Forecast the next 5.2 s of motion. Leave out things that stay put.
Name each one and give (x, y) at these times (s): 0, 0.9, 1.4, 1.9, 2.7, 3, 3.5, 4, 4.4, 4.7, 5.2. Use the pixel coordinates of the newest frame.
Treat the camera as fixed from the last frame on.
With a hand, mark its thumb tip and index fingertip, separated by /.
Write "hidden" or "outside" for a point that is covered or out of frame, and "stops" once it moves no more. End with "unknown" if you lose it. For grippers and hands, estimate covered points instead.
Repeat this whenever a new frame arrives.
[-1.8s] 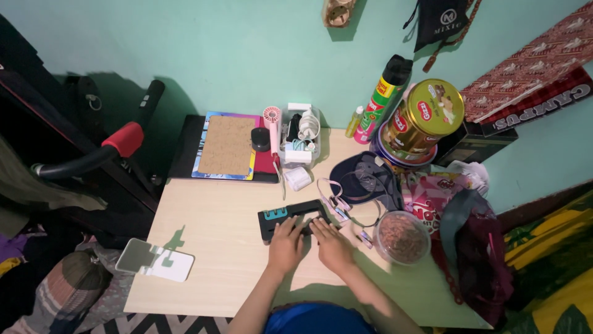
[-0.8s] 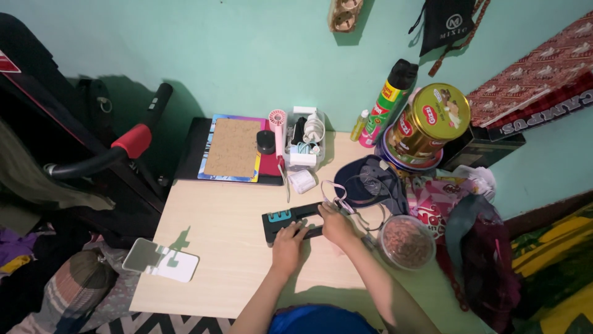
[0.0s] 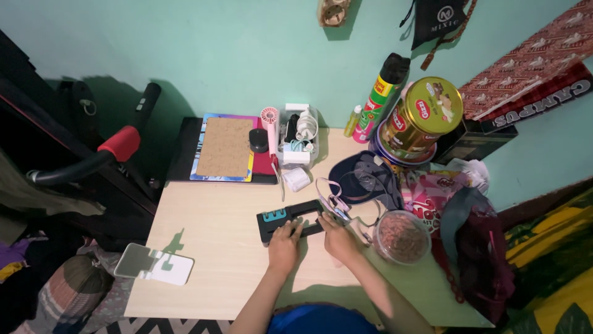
black and teal staple gun: (292, 221) (292, 220) (293, 220) (292, 221) (298, 222) (302, 222) (305, 218) stops
left hand: (297, 237)/(303, 226) (301, 234)/(300, 227) (298, 237)/(299, 224) (270, 243)/(261, 228) (281, 232)/(263, 217) (284, 245)/(264, 216) (283, 240)/(272, 218) stops
right hand: (327, 231)/(317, 217) (327, 229)/(318, 216) (329, 233)/(319, 216) (329, 231)/(320, 213) (339, 216)/(327, 202) (339, 208)/(336, 197) (345, 208)/(339, 194) (331, 221)/(325, 199) (319, 223)/(311, 205) (300, 232)/(292, 214) (297, 232)/(287, 215)

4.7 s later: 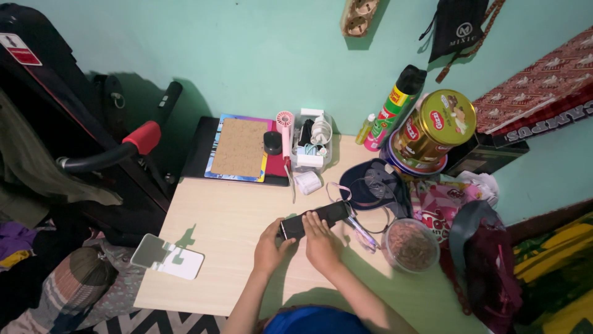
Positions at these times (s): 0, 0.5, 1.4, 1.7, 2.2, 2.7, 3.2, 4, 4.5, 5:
right hand: (310, 235)/(303, 217) (307, 235)/(298, 218) (329, 226)/(323, 208) (342, 220)/(337, 201) (333, 225)/(328, 206) (320, 232)/(313, 214) (318, 238)/(309, 221) (328, 229)/(322, 214) (307, 234)/(301, 214) (297, 238)/(290, 218)

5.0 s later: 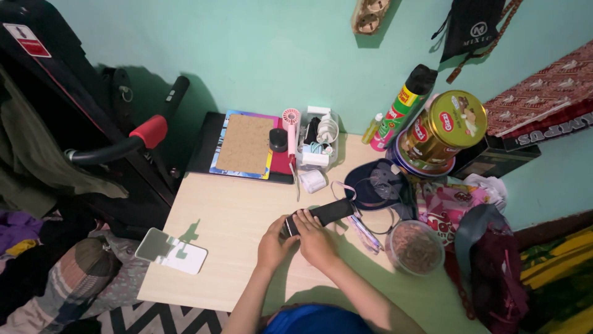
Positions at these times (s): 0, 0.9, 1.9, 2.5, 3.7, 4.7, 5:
black and teal staple gun: (320, 216) (320, 217) (319, 216) (319, 215) (315, 221) (311, 225) (313, 225)
pink and black cloth: (339, 249) (339, 249) (339, 249) (339, 249) (339, 249) (336, 233) (333, 236)
left hand: (299, 239)/(287, 216) (299, 236)/(287, 214) (299, 237)/(286, 214) (299, 236)/(287, 215) (295, 227)/(281, 217) (284, 224)/(279, 219) (284, 228)/(281, 220)
right hand: (301, 236)/(294, 216) (319, 244)/(305, 229) (322, 230)/(313, 220) (320, 237)/(311, 226) (360, 225)/(355, 209) (302, 235)/(292, 216) (298, 243)/(285, 223)

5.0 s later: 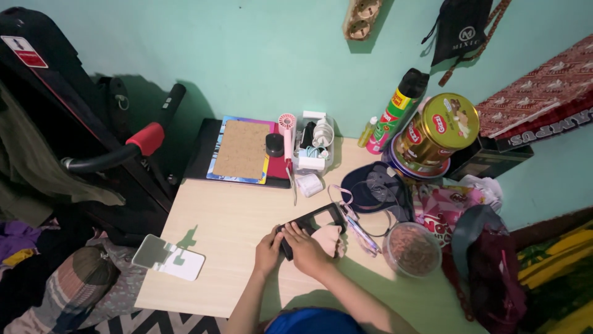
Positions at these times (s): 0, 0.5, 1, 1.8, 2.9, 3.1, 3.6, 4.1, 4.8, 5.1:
black and teal staple gun: (310, 230) (311, 230) (311, 231) (312, 229) (311, 230) (311, 230) (310, 229) (309, 229) (301, 221) (305, 216)
pink and black cloth: (328, 240) (344, 242) (336, 244) (335, 248) (347, 245) (351, 250) (351, 252) (367, 253) (359, 251) (351, 254)
left hand: (282, 233)/(278, 225) (282, 231)/(281, 226) (282, 229)/(279, 226) (281, 230)/(280, 226) (281, 228)/(278, 226) (281, 230)/(279, 226) (286, 231)/(274, 222) (284, 232)/(276, 223) (273, 233)/(279, 231) (281, 231)/(291, 234)
right hand: (296, 249)/(282, 229) (316, 248)/(300, 231) (303, 245)/(293, 225) (307, 261)/(288, 247) (315, 248)/(304, 228) (317, 252)/(307, 234) (319, 253)/(306, 235) (336, 248)/(329, 227) (325, 241)/(328, 226) (317, 243)/(319, 227)

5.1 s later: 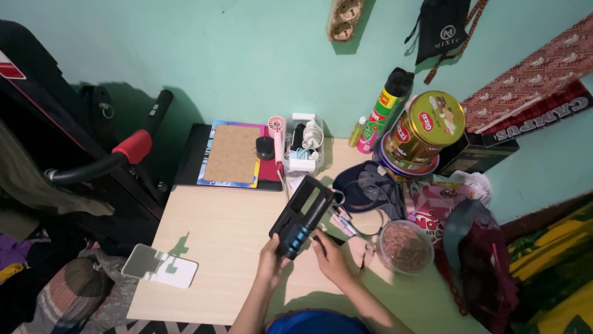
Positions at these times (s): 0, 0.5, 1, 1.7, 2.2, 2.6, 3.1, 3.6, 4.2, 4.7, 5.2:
black and teal staple gun: (301, 217) (306, 216) (315, 216) (323, 215) (320, 219) (319, 230) (330, 225) (342, 205) (348, 192) (342, 174) (334, 160)
left hand: (277, 233)/(288, 235) (281, 234)/(293, 233) (301, 240)/(312, 244) (298, 234)/(308, 239) (288, 227)/(293, 235) (292, 229)/(296, 239) (296, 216)/(304, 222) (317, 216)/(317, 207) (333, 221)/(334, 207) (330, 208)/(333, 199) (324, 201)/(326, 191)
right hand: (314, 243)/(315, 228) (320, 233)/(324, 217) (326, 225)/(334, 206) (346, 215)/(352, 195) (339, 224)/(338, 195) (342, 238)/(335, 219) (343, 242)/(350, 226) (351, 225)/(359, 211) (355, 207)/(363, 194) (347, 192)/(355, 178) (337, 172)/(344, 163)

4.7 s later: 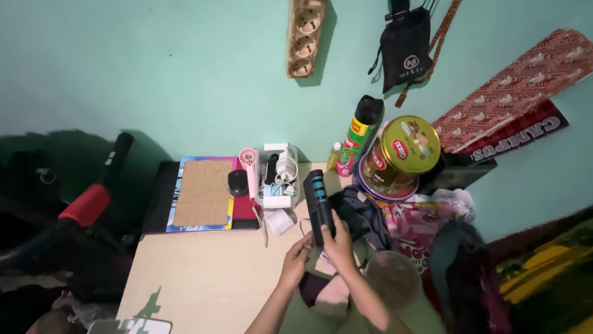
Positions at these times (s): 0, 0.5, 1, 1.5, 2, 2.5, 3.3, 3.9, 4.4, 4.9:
black and teal staple gun: (319, 207) (311, 189) (305, 180) (302, 174) (301, 173) (301, 173) (304, 179) stops
left hand: (309, 246)/(312, 233) (304, 235)/(305, 223) (300, 226)/(299, 216) (300, 218)/(298, 210) (299, 217)/(298, 208) (300, 216)/(298, 206) (304, 234)/(306, 222) (309, 247)/(311, 238) (311, 256)/(311, 247) (301, 268)/(302, 259)
right hand: (325, 226)/(333, 209) (315, 204)/(321, 191) (305, 194)/(312, 183) (303, 186)/(310, 175) (301, 188)/(308, 178) (300, 187)/(309, 177) (318, 210)/(315, 202) (336, 234)/(334, 226) (330, 249)/(328, 245) (331, 262)/(335, 261)

